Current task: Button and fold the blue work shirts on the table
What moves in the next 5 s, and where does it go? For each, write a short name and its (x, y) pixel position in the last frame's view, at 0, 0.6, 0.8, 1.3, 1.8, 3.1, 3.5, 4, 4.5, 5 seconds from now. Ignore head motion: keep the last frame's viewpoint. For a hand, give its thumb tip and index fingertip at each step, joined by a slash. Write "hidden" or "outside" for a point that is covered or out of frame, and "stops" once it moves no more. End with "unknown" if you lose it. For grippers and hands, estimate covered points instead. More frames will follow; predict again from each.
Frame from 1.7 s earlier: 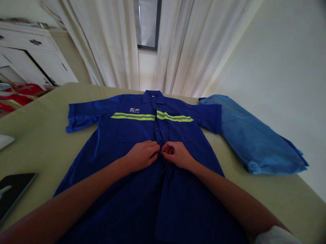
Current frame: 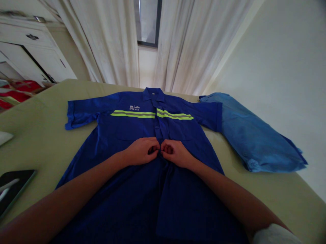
dark blue work shirt with reflective stripes: (156, 146) (156, 146) (156, 146) (156, 146) (156, 147) (152, 151) (151, 155) (148, 164) stops
left hand: (157, 151)/(157, 153) (160, 150)/(157, 151) (158, 151)/(155, 152) (156, 152)/(154, 152) (158, 149)/(157, 148) (156, 148)/(160, 146) (155, 165)/(159, 159) (158, 183)/(160, 178) (161, 187)/(162, 184) (160, 184)/(161, 182)
right hand: (163, 154)/(162, 153) (162, 154)/(161, 152) (162, 154)/(161, 153) (160, 152)/(161, 152) (160, 147)/(161, 150) (160, 183)/(159, 172) (158, 190)/(157, 179) (171, 181)/(167, 174) (166, 184)/(166, 179) (171, 186)/(170, 175)

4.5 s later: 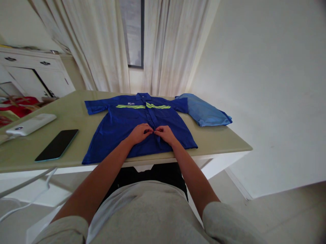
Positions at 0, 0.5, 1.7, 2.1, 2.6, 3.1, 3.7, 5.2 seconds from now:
right hand: (155, 132)/(155, 133) (157, 129)/(157, 128) (154, 131)/(154, 131) (153, 134)/(154, 133) (152, 133)/(154, 133) (153, 132)/(154, 133) (153, 132)/(153, 133) (160, 122)/(158, 128)

